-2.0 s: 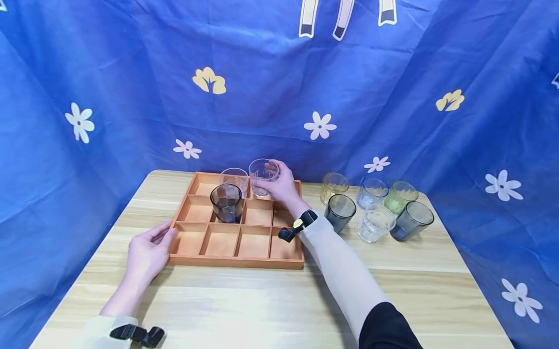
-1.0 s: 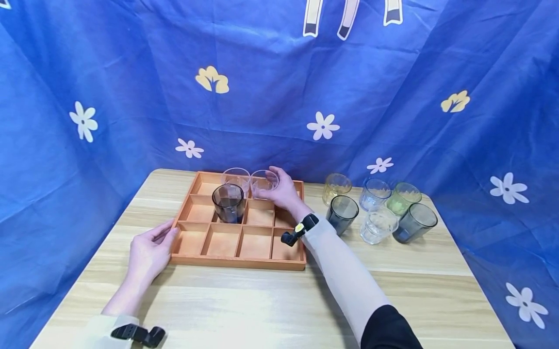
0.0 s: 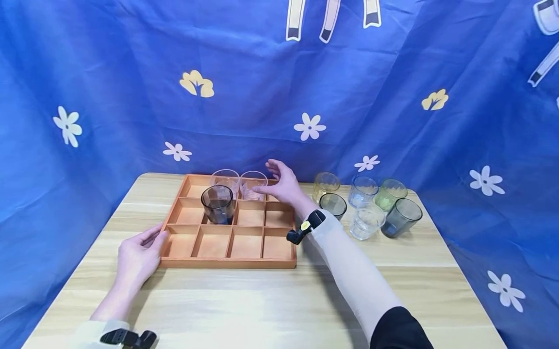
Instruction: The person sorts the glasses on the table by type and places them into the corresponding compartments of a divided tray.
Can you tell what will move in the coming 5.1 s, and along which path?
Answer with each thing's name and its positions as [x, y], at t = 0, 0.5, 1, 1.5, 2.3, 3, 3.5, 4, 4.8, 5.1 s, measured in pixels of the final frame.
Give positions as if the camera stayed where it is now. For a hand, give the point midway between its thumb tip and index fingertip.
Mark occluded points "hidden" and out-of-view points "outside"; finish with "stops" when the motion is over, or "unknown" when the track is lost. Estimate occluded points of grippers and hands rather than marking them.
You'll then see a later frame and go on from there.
dark gray glass: [331, 209] [331, 209] [331, 209] [331, 209] [331, 213] [330, 213] [330, 213] [327, 207] [313, 197] [300, 194]
right hand: [246, 174] [262, 170] [297, 177] [318, 191] [315, 204] [310, 209] [310, 208] [305, 202] [291, 191] [278, 188]

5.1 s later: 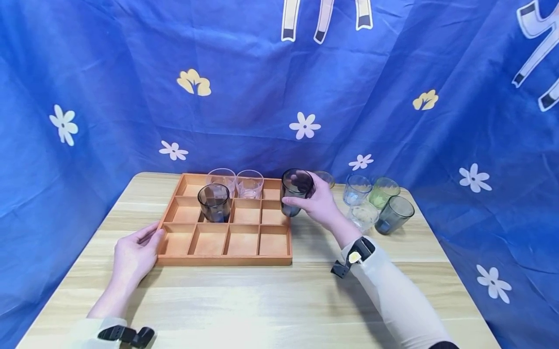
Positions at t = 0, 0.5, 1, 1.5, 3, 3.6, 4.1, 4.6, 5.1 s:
dark gray glass: [295, 192] [276, 189] [259, 191] [250, 198] [247, 203] stops
right hand: [274, 186] [254, 184] [237, 187] [225, 194] [233, 199] [256, 195] [289, 191] [318, 197] [341, 201]

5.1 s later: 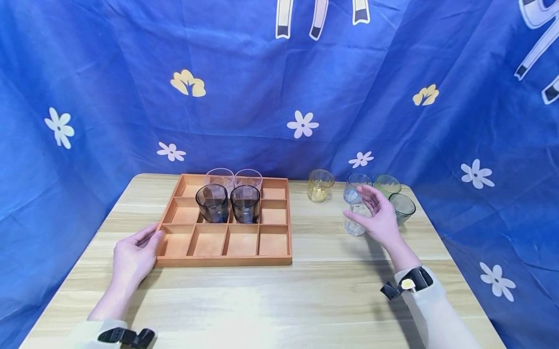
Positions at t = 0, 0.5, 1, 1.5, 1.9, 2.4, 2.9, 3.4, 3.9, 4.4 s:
clear glass: [360, 218] [360, 218] [363, 217] [363, 217] [362, 218] [357, 219] [347, 204] [329, 190] [308, 179] [290, 176]
right hand: [340, 200] [352, 204] [351, 209] [348, 211] [347, 212] [344, 210] [334, 199] [315, 185] [292, 174] [273, 171]

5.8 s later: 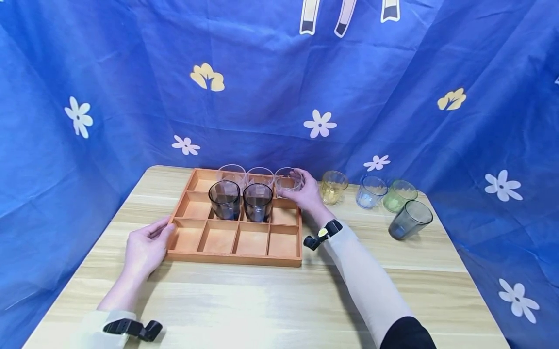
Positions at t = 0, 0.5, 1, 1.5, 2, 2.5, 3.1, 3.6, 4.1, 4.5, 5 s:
right hand: [272, 180] [273, 180] [282, 178] [299, 177] [336, 177] [373, 177] [408, 183] [416, 198] [407, 210] [397, 213] [398, 214]

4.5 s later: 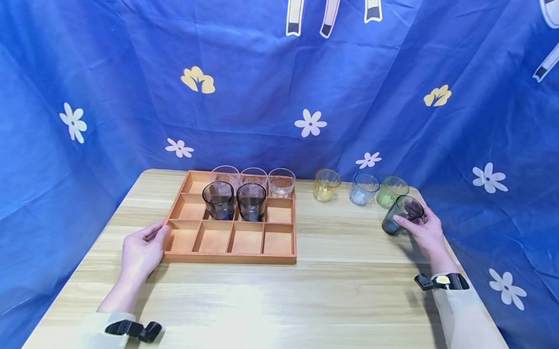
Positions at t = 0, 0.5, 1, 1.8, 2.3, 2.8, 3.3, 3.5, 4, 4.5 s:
dark gray glass: [403, 215] [402, 215] [398, 211] [374, 196] [345, 190] [317, 185] [296, 189] [290, 193] [283, 200] [281, 203]
right hand: [389, 209] [389, 210] [385, 205] [360, 190] [331, 183] [301, 179] [278, 183] [271, 187] [261, 197] [261, 202]

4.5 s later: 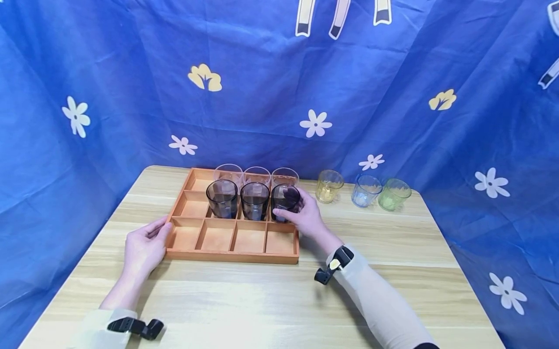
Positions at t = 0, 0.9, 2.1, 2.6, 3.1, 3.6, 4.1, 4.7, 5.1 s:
yellow glass: [329, 186] [329, 186] [329, 186] [329, 186] [330, 185] [332, 185] [335, 183] [330, 184] [317, 188]
right hand: [265, 201] [283, 200] [330, 178] [319, 180] [315, 180] [316, 178] [317, 176] [313, 176] [298, 182]

